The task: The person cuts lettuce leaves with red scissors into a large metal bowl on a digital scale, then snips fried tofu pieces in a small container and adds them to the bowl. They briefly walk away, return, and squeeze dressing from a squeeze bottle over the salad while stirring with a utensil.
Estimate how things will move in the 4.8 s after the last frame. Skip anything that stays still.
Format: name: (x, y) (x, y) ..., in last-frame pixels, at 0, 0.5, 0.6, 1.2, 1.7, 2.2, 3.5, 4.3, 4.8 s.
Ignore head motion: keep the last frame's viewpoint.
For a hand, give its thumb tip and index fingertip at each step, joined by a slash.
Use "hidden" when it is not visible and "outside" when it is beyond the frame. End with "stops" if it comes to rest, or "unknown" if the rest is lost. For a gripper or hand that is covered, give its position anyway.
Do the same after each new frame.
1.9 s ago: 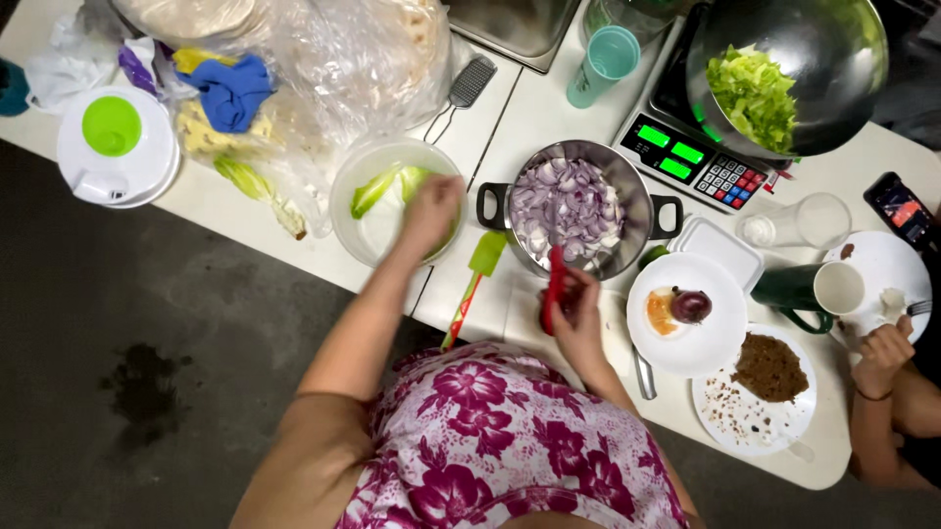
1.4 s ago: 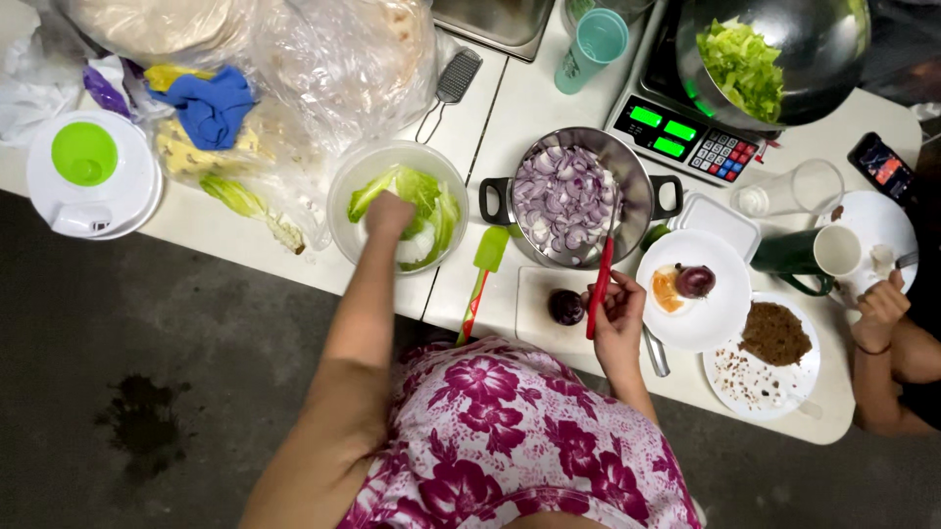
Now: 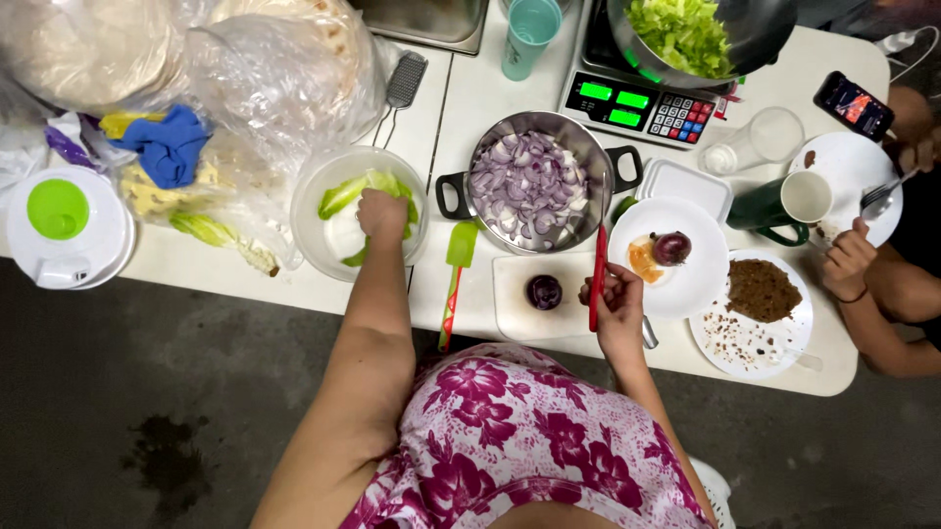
red-handled scissors: (600, 262) (634, 247) (636, 239) (739, 167) (877, 41) (875, 7) (875, 8) (876, 5) (851, 34)
bunch of lettuce leaves: (382, 206) (380, 198) (378, 196) (540, 103) outside outside outside outside outside
left hand: (410, 195)/(369, 194) (383, 169)/(377, 168) (377, 162)/(377, 162) (573, 70)/(558, 70) outside outside outside outside outside
right hand: (593, 287)/(610, 268) (615, 275)/(641, 247) (620, 266)/(640, 239) (722, 200)/(733, 164) (863, 76)/(867, 37) (861, 36)/(859, 22) (859, 41)/(868, 7) (861, 21)/(861, 13) (834, 57)/(847, 21)

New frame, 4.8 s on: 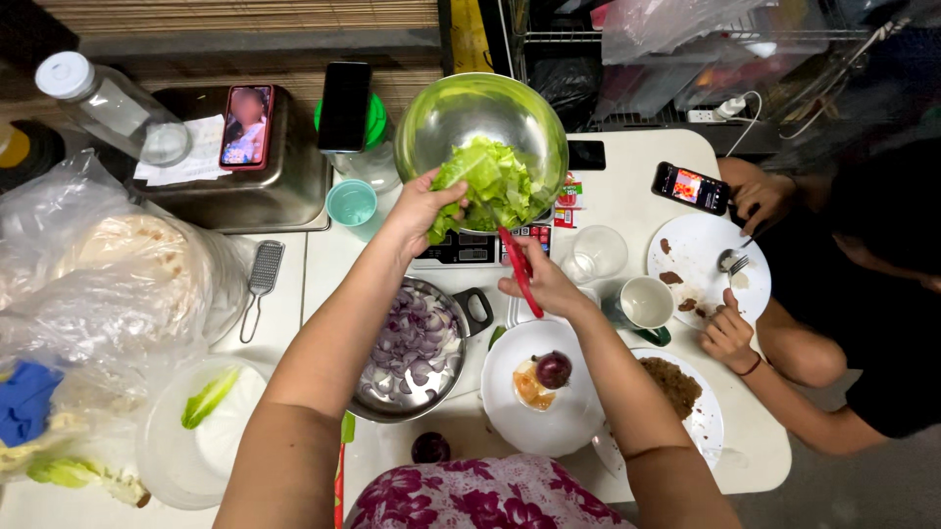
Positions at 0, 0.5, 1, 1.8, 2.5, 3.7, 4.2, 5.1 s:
red-handled scissors: (515, 257) (508, 226) (507, 250) (509, 231) (501, 240) (506, 228) (499, 228) (505, 251)
left hand: (463, 184)/(463, 172) (467, 187)/(466, 171) (476, 183)/(457, 153) (473, 187)/(471, 172) (471, 184)/(470, 174) (459, 180)/(458, 171) (462, 178)/(461, 172) (457, 175)/(451, 162)
right hand: (502, 284)/(512, 242) (499, 251)/(504, 236) (495, 276)/(502, 244) (499, 252)/(505, 240) (490, 265)/(494, 237) (497, 246)/(498, 246) (490, 250)/(493, 246) (494, 273)/(495, 251)

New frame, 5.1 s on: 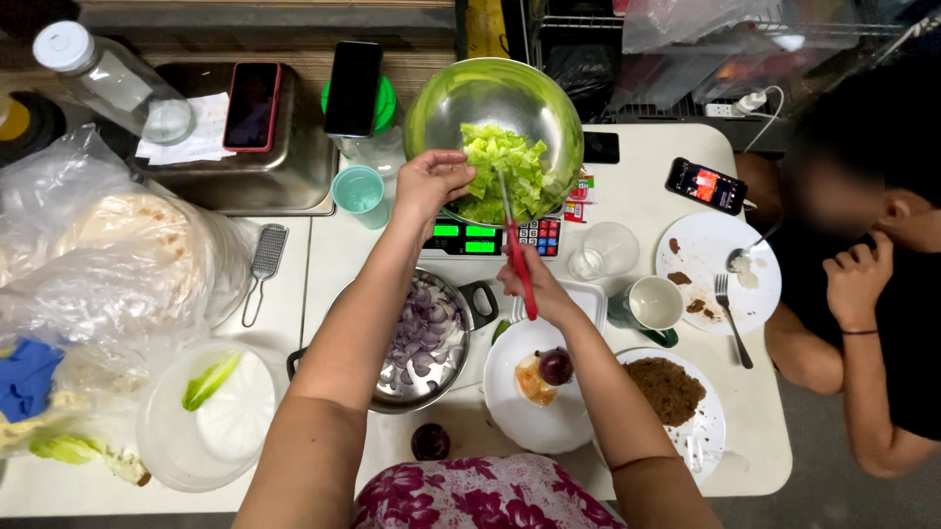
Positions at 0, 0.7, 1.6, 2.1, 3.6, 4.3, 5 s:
red-handled scissors: (516, 251) (513, 238) (457, 264) (390, 295) (464, 280) (480, 261) (480, 265)
narrow lettuce leaf: (212, 379) (212, 379) (132, 405) (102, 416) (406, 204) (440, 210) (433, 204)
left hand: (470, 172)/(463, 158) (464, 152)/(457, 139) (124, 429)/(122, 415) (84, 425)/(90, 427) (385, 210)/(386, 192) (430, 215)/(429, 200) (431, 206)/(430, 193)
right hand: (504, 274)/(506, 251) (508, 255)/(500, 255) (432, 261)/(452, 229) (409, 284)/(382, 304) (451, 301)/(456, 270) (472, 288)/(471, 268) (468, 291)/(467, 281)

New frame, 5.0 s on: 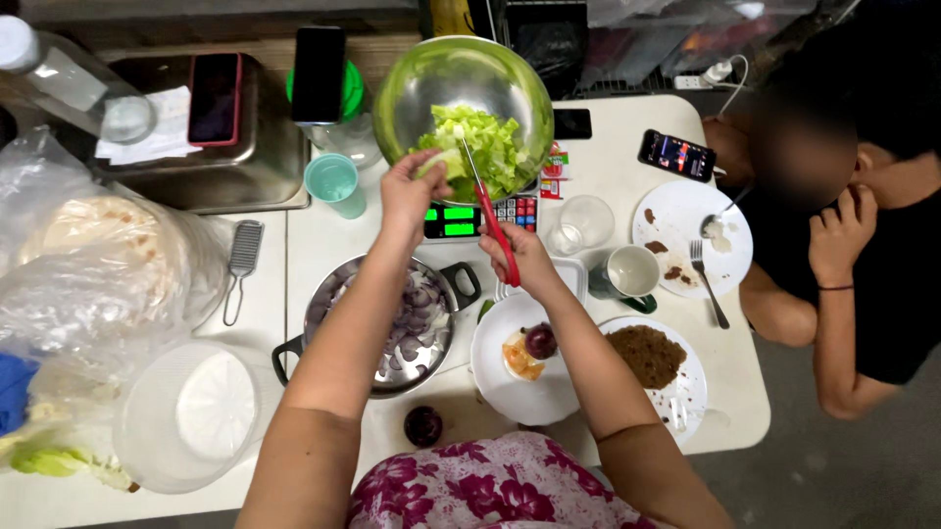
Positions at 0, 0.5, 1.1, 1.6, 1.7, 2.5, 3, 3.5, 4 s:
red-handled scissors: (491, 217) (492, 225) (498, 239) (495, 240) (489, 242) (554, 267) (364, 340) (320, 367) (324, 368)
narrow lettuce leaf: (444, 162) (457, 169) (463, 155) (452, 157) hidden hidden hidden hidden hidden
left hand: (443, 163)/(440, 151) (458, 170)/(453, 157) (445, 159)/(445, 151) (442, 159)/(436, 150) (451, 163)/(446, 154) (416, 180)/(418, 167) (365, 323)/(391, 321) (317, 362)/(319, 358) (333, 359)/(317, 365)
right hand: (483, 242)/(479, 235) (483, 246)/(482, 228) (486, 263)/(483, 224) (487, 258)/(481, 238) (483, 270)/(475, 236) (558, 281)/(536, 279) (444, 344)/(429, 317) (508, 228)/(536, 194) (501, 226)/(522, 209)

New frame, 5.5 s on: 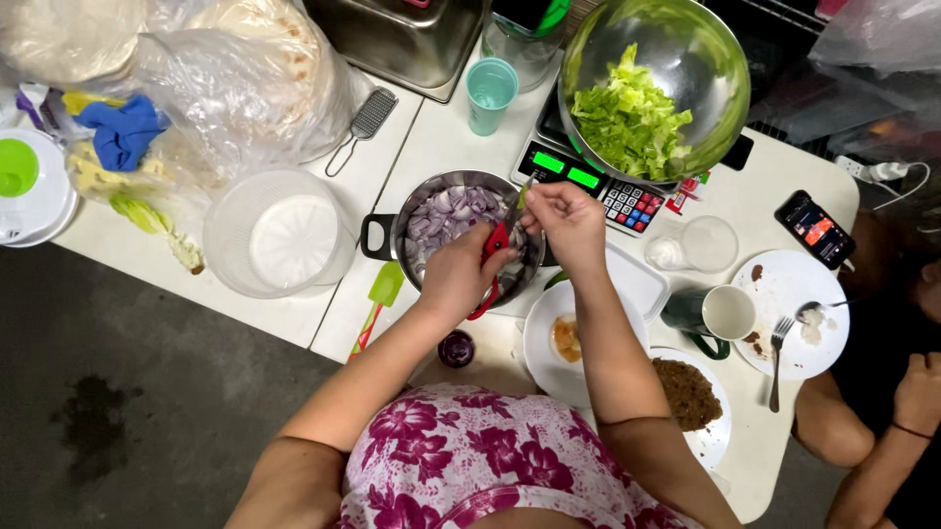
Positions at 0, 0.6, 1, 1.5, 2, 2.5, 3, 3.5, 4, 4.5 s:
red-handled scissors: (496, 247) (491, 242) (477, 257) (433, 275) (387, 385) outside outside outside outside outside
left hand: (515, 252)/(489, 243) (512, 253)/(487, 241) (494, 262)/(469, 237) (441, 274)/(432, 265) (389, 379)/(408, 375) (442, 509)/(442, 504) outside outside outside outside
right hand: (529, 196)/(529, 191) (544, 194)/(544, 182) (674, 129)/(666, 118) (616, 211)/(610, 207) (356, 443)/(375, 401) outside outside outside outside outside

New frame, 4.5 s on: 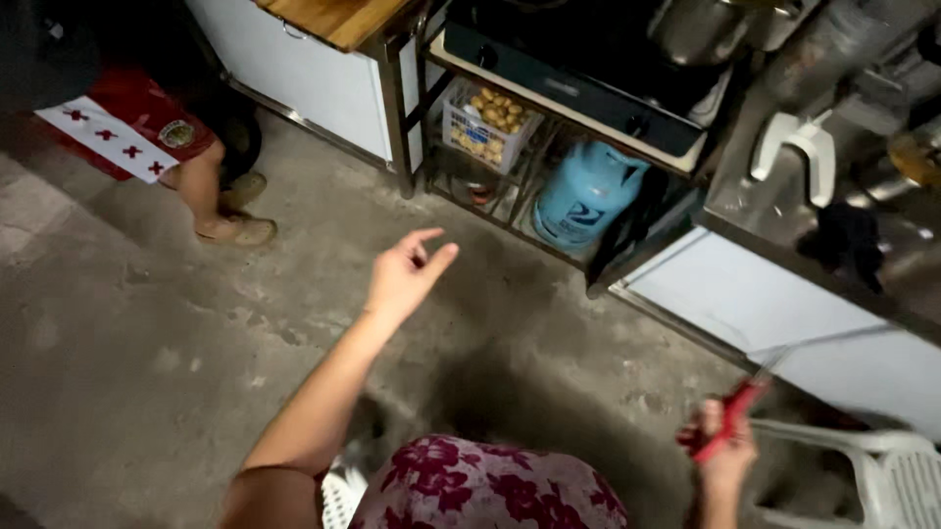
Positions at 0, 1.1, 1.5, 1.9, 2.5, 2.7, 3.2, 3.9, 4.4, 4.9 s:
red-handled scissors: (734, 410) (504, 102) (451, 70) (417, 53) (409, 78) (405, 83) (393, 74) (359, 143) (338, 381) (426, 484)
small lidded container of fried tofu: hidden hidden hidden hidden outside outside outside (347, 112) (383, 285) (504, 437)
left hand: (451, 252)/(439, 237) outside outside outside outside outside outside (356, 68)/(371, 91) (391, 160)/(449, 259) (533, 382)/(559, 448)
right hand: (710, 404)/(709, 403) (511, 101)/(498, 104) (462, 64)/(452, 71) (404, 61)/(418, 52) (392, 84)/(413, 77) (386, 85)/(409, 87) (381, 80)/(400, 72) (322, 132)/(367, 143) (331, 322)/(366, 368) (449, 433)/(451, 483)

